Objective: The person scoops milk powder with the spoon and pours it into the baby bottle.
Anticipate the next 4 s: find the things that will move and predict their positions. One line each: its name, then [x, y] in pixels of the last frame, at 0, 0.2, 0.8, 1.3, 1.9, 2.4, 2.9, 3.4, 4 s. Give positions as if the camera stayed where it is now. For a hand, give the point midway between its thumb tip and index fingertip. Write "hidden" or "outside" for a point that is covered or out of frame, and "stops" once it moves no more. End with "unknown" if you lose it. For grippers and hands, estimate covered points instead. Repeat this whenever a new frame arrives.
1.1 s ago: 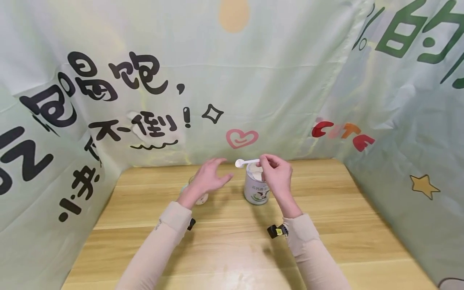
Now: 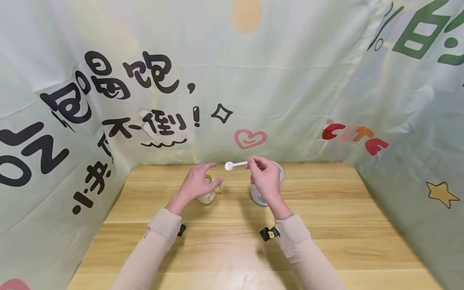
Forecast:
white plastic measuring spoon: [236, 164] [232, 165] [225, 167] [217, 172] [213, 173] [211, 174] stops
left hand: [223, 172] [219, 173] [212, 178] [208, 181] stops
right hand: [252, 160] [247, 159] [238, 162] [230, 167] [226, 171] [225, 173] [225, 174] stops

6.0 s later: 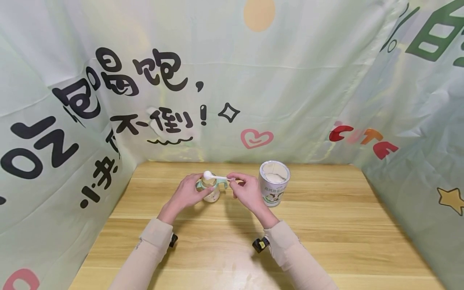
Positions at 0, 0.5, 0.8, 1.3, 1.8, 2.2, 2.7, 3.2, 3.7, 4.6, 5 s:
white plastic measuring spoon: [216, 177] [217, 178] [217, 178] [217, 177] [222, 173] [231, 168] [243, 168] [258, 165] [269, 166] [281, 170] [281, 171]
left hand: [213, 182] [213, 182] [213, 182] [213, 182] [217, 175] [224, 172] [232, 170] [243, 171] [254, 171] [269, 171] [271, 172]
right hand: [233, 180] [233, 181] [234, 181] [233, 179] [238, 174] [248, 168] [261, 166] [277, 164] [288, 165] [299, 170] [297, 171]

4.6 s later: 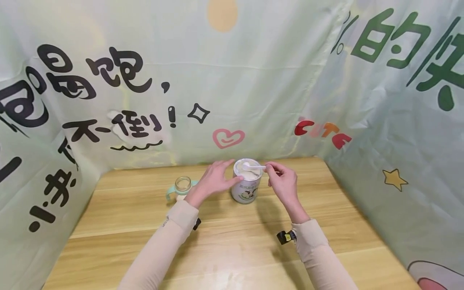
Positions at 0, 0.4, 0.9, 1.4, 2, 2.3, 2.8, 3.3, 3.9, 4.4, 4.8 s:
white plastic measuring spoon: [254, 167] [254, 168] [252, 169] [251, 171] [248, 173] [248, 173] [249, 174] [248, 174] [248, 175] [250, 174] [253, 171]
right hand: [270, 166] [268, 166] [263, 166] [258, 169] [254, 173] [254, 172] [256, 170] [255, 170] [254, 172] [256, 170] [264, 165]

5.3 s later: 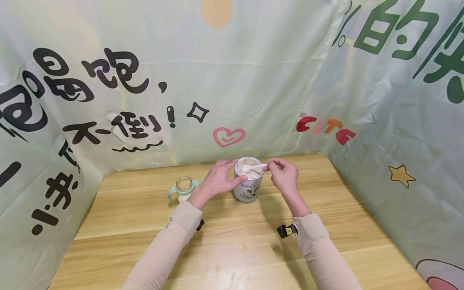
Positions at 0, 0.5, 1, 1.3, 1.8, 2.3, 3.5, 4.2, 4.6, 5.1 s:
white plastic measuring spoon: [254, 167] [254, 164] [251, 160] [243, 160] [228, 163] [218, 164] [195, 174] [193, 176] stops
left hand: [246, 169] [245, 169] [239, 165] [230, 164] [214, 166] [202, 170] [187, 182] stops
right hand: [272, 162] [274, 162] [270, 157] [262, 157] [246, 159] [235, 160] [210, 169] [207, 174] [208, 177] [208, 178]

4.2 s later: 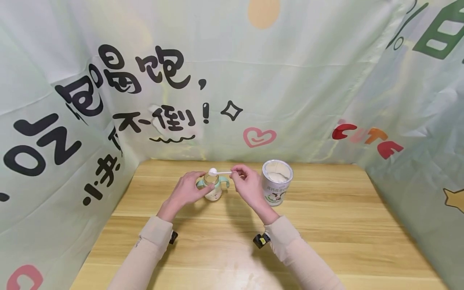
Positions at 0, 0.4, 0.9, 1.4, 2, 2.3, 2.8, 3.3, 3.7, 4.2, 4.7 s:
white plastic measuring spoon: [221, 172] [221, 173] [220, 175] [219, 174] [222, 173] [225, 171] [230, 170] [237, 168] [247, 165] [260, 162] [277, 161]
right hand: [235, 172] [236, 175] [236, 177] [235, 177] [238, 176] [241, 175] [245, 173] [253, 172] [264, 170] [280, 165] [297, 163]

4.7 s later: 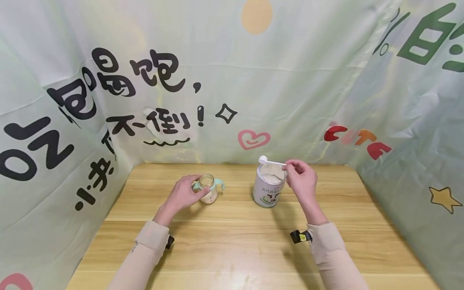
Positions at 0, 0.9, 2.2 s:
white plastic measuring spoon: [271, 163] [278, 172] [276, 176]

